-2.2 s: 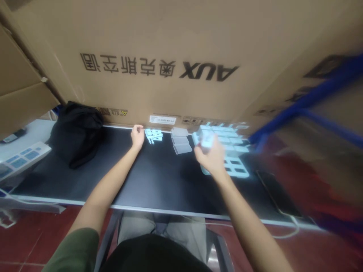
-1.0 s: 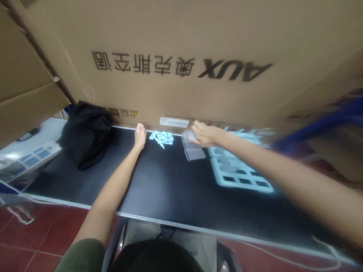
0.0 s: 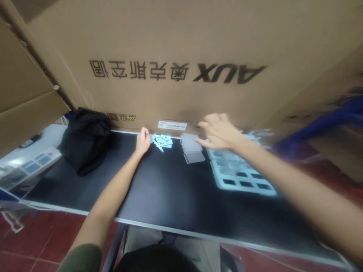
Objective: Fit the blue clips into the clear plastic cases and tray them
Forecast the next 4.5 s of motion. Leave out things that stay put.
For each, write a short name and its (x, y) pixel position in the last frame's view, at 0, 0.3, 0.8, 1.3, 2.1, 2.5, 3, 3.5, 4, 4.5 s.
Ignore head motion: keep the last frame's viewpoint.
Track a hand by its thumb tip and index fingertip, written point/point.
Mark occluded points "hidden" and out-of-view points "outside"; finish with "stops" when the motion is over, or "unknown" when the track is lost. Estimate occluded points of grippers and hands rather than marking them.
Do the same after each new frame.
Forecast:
left hand: (148, 135)/(148, 136) (173, 151)/(179, 150) (179, 148)/(183, 146) (182, 147)/(185, 145) (183, 145)/(186, 145) (184, 145)/(185, 145) (184, 146)/(185, 145) (185, 147)/(186, 146) (183, 146)/(186, 146) (178, 147)/(185, 145)
right hand: (198, 139)/(203, 129) (259, 166)/(262, 162) (220, 169)/(234, 176) (221, 169)/(237, 179) (221, 169)/(236, 178) (221, 170)/(234, 177) (221, 169)/(233, 177) (222, 170)/(234, 178) (222, 170)/(235, 176) (222, 168)/(237, 172)

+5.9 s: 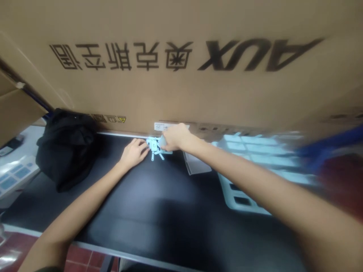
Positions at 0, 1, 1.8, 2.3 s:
clear plastic case: (164, 141) (166, 143) (170, 146) (203, 165)
left hand: (149, 148)/(148, 148) (147, 156)/(151, 147) (146, 153)/(150, 145) (169, 179)/(172, 177)
right hand: (162, 146)/(167, 137) (175, 144)/(164, 139) (164, 152)/(170, 138) (201, 172)/(201, 160)

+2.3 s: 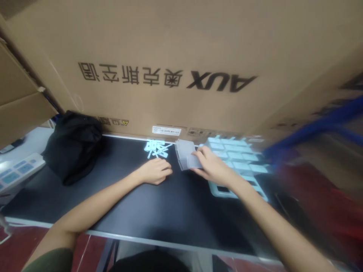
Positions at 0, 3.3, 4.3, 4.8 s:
clear plastic case: (258, 168) hidden (169, 141) (164, 137)
left hand: (165, 174)/(168, 174) (178, 165)/(180, 164) (148, 152)/(149, 152) (145, 150)/(147, 148)

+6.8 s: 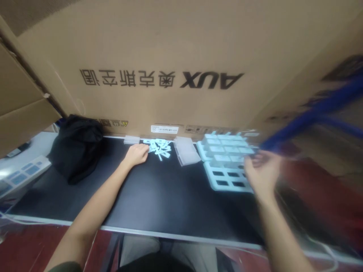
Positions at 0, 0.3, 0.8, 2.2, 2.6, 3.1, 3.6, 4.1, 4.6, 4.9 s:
clear plastic case: (236, 159) (236, 159) (239, 162) (168, 178) (168, 178) (170, 177) (170, 178) stops
left hand: (145, 152)/(147, 152) (148, 155)/(151, 155) (150, 153)/(152, 153) (151, 147)/(149, 141) (151, 146)/(150, 142) (171, 182)/(171, 171) unknown
right hand: (246, 157)/(258, 150) (227, 167)/(237, 169) (228, 162)/(239, 163) (169, 186)/(169, 179) (168, 185)/(169, 178) (166, 183)/(168, 174) (169, 186)/(170, 178) stops

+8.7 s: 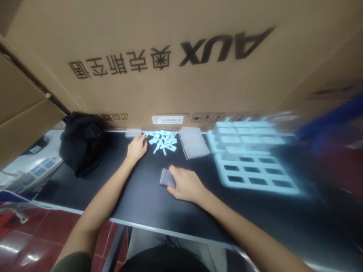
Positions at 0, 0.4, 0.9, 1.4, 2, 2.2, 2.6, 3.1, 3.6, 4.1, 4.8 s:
clear plastic case: (168, 178) (169, 179) (169, 179) (169, 180) (158, 163) (134, 142) stops
clear plastic case: (234, 150) (234, 150) (234, 150) (234, 150) (234, 150) (234, 150) (234, 150) (234, 157) (178, 170) (175, 173) (172, 175)
light blue clip: hidden hidden hidden hidden hidden hidden hidden hidden (168, 159) (150, 140) hidden
light blue clip: hidden hidden hidden hidden hidden hidden hidden hidden (174, 165) (170, 167) (161, 155)
left hand: (146, 141)/(147, 139) (146, 141)/(146, 141) (148, 140)/(147, 141) (163, 140)/(161, 140) (149, 169)/(150, 159) (130, 147)/(129, 139) (128, 145)/(128, 142) (130, 145)/(130, 142) (165, 160)/(166, 155) (150, 141)/(150, 139) (159, 154)/(163, 154)
right hand: (171, 185)/(171, 176) (171, 185)/(172, 177) (171, 186)/(172, 177) (171, 187)/(172, 178) (172, 175)/(176, 164) (229, 151)/(241, 147) (218, 157)/(235, 161) (223, 154)/(235, 158) (181, 176)/(185, 168) (175, 180)/(179, 172) (173, 183)/(175, 173)

